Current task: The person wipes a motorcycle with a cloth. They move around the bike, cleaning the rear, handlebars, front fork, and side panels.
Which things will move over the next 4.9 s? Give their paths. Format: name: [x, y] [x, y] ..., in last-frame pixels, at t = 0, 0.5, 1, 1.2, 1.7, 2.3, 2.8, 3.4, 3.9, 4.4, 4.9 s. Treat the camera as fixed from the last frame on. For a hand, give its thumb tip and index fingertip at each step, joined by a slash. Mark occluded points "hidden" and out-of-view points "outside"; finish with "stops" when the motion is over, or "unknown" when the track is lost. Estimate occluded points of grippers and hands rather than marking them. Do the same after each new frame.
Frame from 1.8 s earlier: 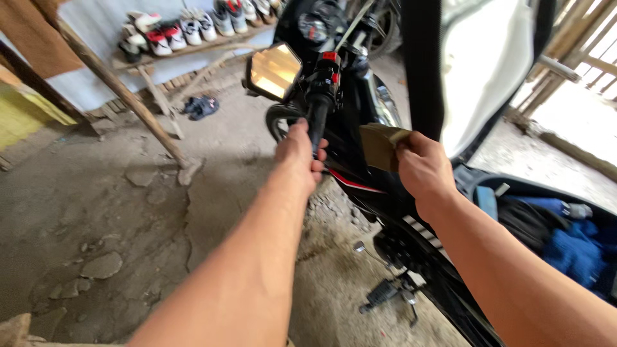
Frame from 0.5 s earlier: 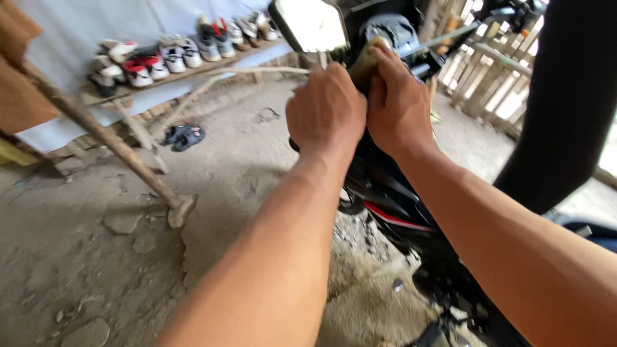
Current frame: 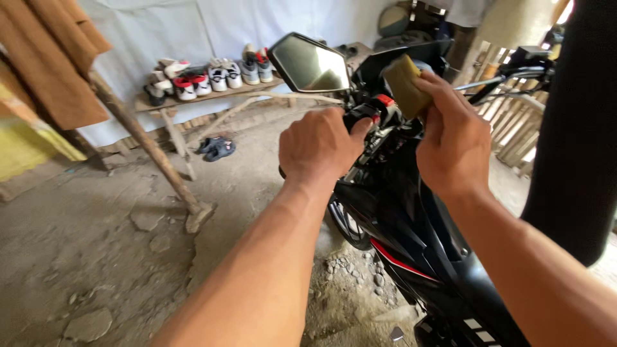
olive-yellow cloth: [407, 87] [405, 84] [433, 108] [385, 83] [397, 112] [404, 122] [410, 111] [407, 130] [407, 117] [417, 102] [413, 70]
black motorcycle handlebar: [451, 99] [478, 91] [466, 98] [454, 99] [453, 102] [439, 101] [451, 94] [449, 97] [448, 102] [449, 101] [453, 96]
left hand: [367, 118]/[339, 130] [360, 115]/[352, 120] [347, 133]/[351, 92] [355, 133]/[355, 101] [358, 139]/[364, 87] [356, 139]/[373, 87] [385, 131]/[364, 89] [386, 131]/[365, 87] [392, 124]/[372, 88] [397, 121]/[376, 84] [383, 120]/[358, 95]
right hand: [433, 113]/[414, 83] [440, 112]/[412, 92] [455, 134]/[437, 111] [398, 113]/[376, 98] [395, 137]/[382, 122] [414, 122]/[398, 106] [424, 121]/[419, 106] [422, 126]/[418, 116] [414, 125]/[412, 119] [420, 108]/[421, 102] [411, 94]/[409, 74]

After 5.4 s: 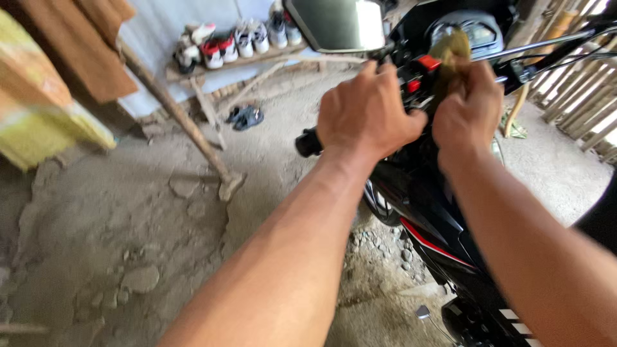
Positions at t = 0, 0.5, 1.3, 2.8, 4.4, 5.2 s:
olive-yellow cloth: [450, 56] [418, 95] [452, 103] [320, 89] hidden [335, 3]
black motorcycle handlebar: [506, 67] [501, 87] [512, 72] [462, 90] stops
left hand: [418, 111]/[384, 73] [391, 99]/[400, 64] [399, 110]/[400, 82] [321, 116]/[322, 124] [328, 2]/[335, 14] [317, 25]/[333, 24]
right hand: [465, 82]/[454, 75] [430, 107]/[431, 78] [435, 126]/[434, 94] [322, 115]/[320, 106] [332, 75]/[327, 75] [304, 104]/[301, 101]

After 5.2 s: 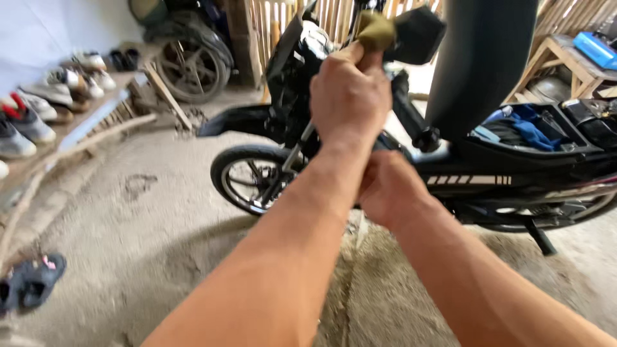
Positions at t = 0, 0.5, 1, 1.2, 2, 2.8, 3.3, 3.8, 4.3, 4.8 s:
olive-yellow cloth: [376, 32] [385, 34] [340, 54] [358, 64] [348, 130] [332, 100] [335, 129] [360, 130] [335, 130] [335, 116]
left hand: [364, 61]/[366, 55] [367, 47]/[365, 35] [335, 71]/[336, 68] [357, 73]/[354, 71] [339, 135]/[341, 140] [295, 139]/[302, 150] [276, 156]/[295, 155] [289, 168]/[305, 167] [293, 168]/[299, 172] [287, 166]/[294, 171]
right hand: [360, 150]/[345, 152] [358, 154]/[353, 154] [338, 151]/[332, 152] [340, 161]/[336, 160] [352, 125]/[347, 128] [333, 108]/[340, 94] [338, 134]/[343, 122] [356, 133]/[367, 125] [340, 124]/[336, 121] [330, 121]/[334, 120]

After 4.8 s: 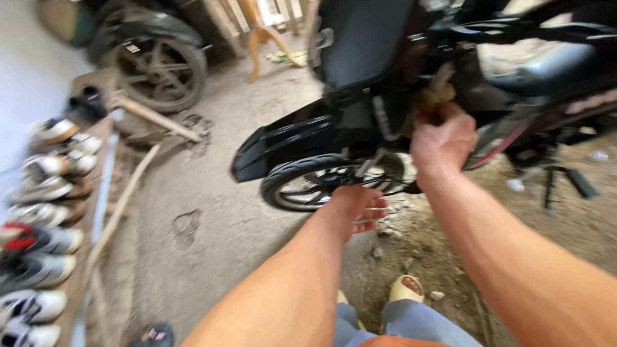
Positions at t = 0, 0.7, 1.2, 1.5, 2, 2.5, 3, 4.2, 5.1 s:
olive-yellow cloth: [434, 99] [415, 118] [542, 101] [460, 130] [458, 154] [526, 192] outside [469, 82] [377, 129]
black motorcycle handlebar: [482, 29] [482, 29] [482, 29] [482, 29] [482, 29] [482, 29] [495, 30] [500, 11] [500, 11]
left hand: [373, 192]/[382, 193] [375, 190]/[391, 192] [382, 192]/[398, 191] [403, 193]/[412, 195] [392, 189]/[405, 187] [483, 151]/[501, 141] outside [354, 146]/[376, 119] [307, 143]/[329, 142]
right hand: [429, 110]/[432, 106] [408, 127]/[408, 118] [518, 121]/[531, 116] [454, 150]/[458, 134] [448, 175]/[453, 169] [548, 204]/[532, 186] outside [474, 82]/[475, 61] [374, 123]/[386, 117]

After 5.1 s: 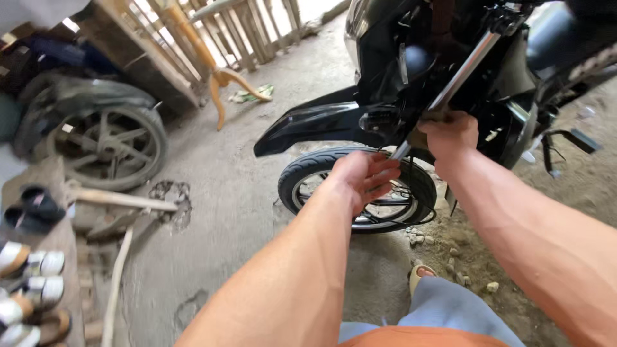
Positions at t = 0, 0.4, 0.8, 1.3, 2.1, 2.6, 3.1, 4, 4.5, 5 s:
olive-yellow cloth: [424, 130] [429, 119] [415, 176] [386, 158] [390, 159] [394, 170] [391, 162] [399, 161] [441, 151] [453, 115]
left hand: [370, 165]/[385, 157] [355, 170]/[371, 165] [352, 179]/[368, 171] [375, 170]/[375, 161] [381, 160]/[379, 161] [381, 171]/[381, 172] [381, 162]/[387, 155] [393, 169]/[387, 157] [399, 165]/[403, 172] [397, 164]/[401, 172]
right hand: [423, 125]/[427, 117] [417, 121]/[430, 118] [405, 166]/[419, 165] [385, 172]/[397, 172] [387, 166]/[399, 169] [381, 176]/[395, 170] [399, 180]/[394, 163] [409, 166]/[406, 155] [437, 156]/[438, 149] [457, 116]/[456, 104]

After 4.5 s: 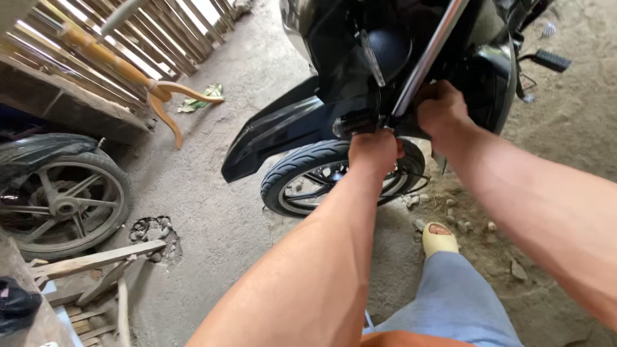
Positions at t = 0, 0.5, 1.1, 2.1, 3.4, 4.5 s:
olive-yellow cloth: [424, 96] [427, 50] [438, 56] [366, 134] [399, 131] [376, 113]
left hand: [382, 127]/[388, 133] [380, 128]/[386, 135] [372, 132]/[380, 141] [342, 164]/[349, 173] [360, 167]/[367, 173] [287, 164]/[297, 172]
right hand: [422, 104]/[420, 95] [433, 49]/[427, 35] [450, 60]/[451, 42] [367, 137]/[378, 129] [401, 133]/[400, 126] [383, 109]/[388, 103]

